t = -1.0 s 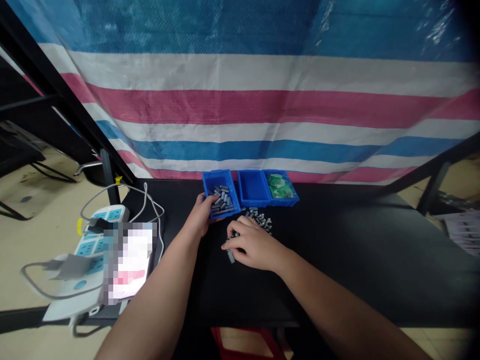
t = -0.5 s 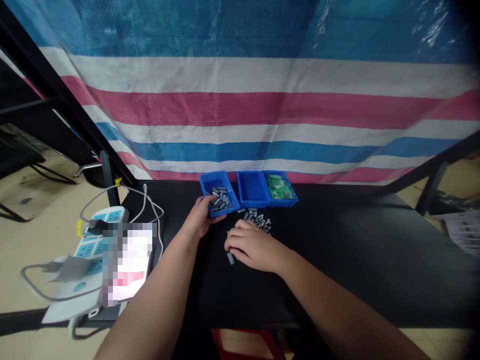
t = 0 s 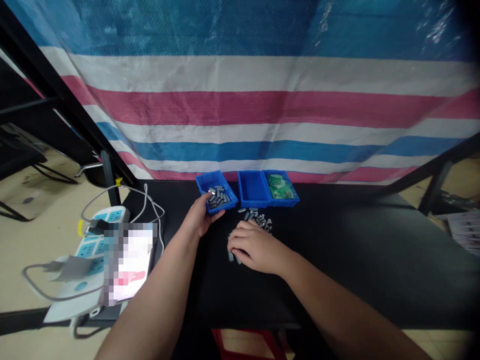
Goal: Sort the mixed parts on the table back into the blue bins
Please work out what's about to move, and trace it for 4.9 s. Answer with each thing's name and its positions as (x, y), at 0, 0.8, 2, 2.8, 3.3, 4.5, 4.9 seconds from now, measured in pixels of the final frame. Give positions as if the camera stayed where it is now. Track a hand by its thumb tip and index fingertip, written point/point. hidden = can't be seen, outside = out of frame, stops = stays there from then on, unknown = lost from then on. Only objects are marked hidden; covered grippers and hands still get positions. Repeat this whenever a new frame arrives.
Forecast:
long metal spacer: (231, 256) (221, 246) (221, 246) (221, 246) (220, 249) hidden hidden
right hand: (234, 249)/(231, 254) (236, 244)/(227, 243) (241, 233)/(240, 233) (244, 223)/(242, 221) (224, 251)/(220, 248) (244, 252)/(238, 250) (238, 253)/(235, 254)

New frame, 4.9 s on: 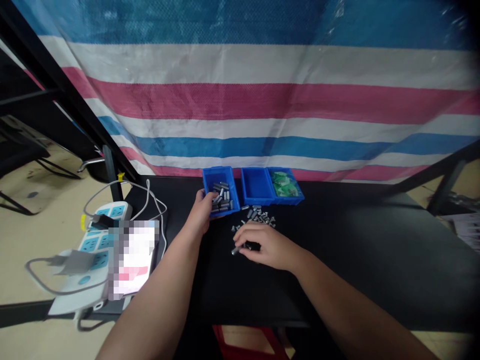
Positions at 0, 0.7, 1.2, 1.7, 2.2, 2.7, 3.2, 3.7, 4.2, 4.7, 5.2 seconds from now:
long metal spacer: (235, 250) (222, 230) (221, 234) (235, 223) hidden hidden hidden hidden hidden hidden hidden
right hand: (241, 251)/(238, 251) (245, 222)/(245, 222) (226, 242)/(221, 242) (237, 231)/(235, 222) (258, 213)/(251, 209) (248, 216)/(244, 211) (246, 216)/(241, 215) (242, 218)/(240, 210) (259, 216)/(253, 216) (258, 218)/(246, 213) (254, 219)/(247, 215)

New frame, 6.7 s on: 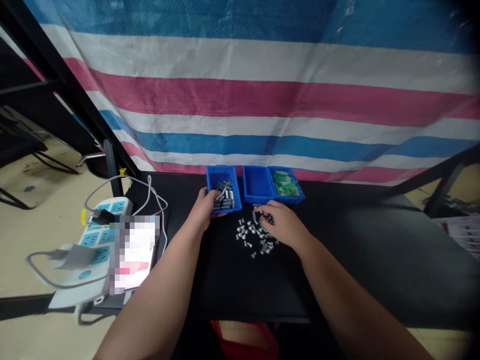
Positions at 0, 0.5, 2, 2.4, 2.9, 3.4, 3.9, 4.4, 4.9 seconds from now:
right hand: (263, 216)/(254, 211) (254, 217)/(250, 216) (262, 214)/(257, 209) (259, 210)/(254, 208) (246, 222)/(245, 221) (259, 209)/(257, 208) (282, 225)/(282, 224) (264, 248)/(259, 251) (257, 229)/(260, 234)

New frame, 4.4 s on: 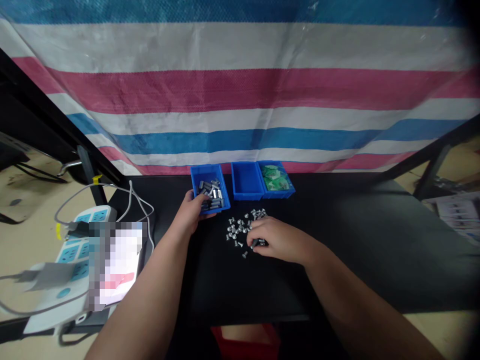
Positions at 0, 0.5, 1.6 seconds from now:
blue bin of metal spacers: (210, 189) (211, 188) (197, 190)
left hand: (210, 196)/(204, 190) (206, 185)/(205, 188) (191, 198)/(186, 189)
right hand: (255, 247)/(250, 250) (246, 228)/(250, 233) (259, 209)/(257, 211)

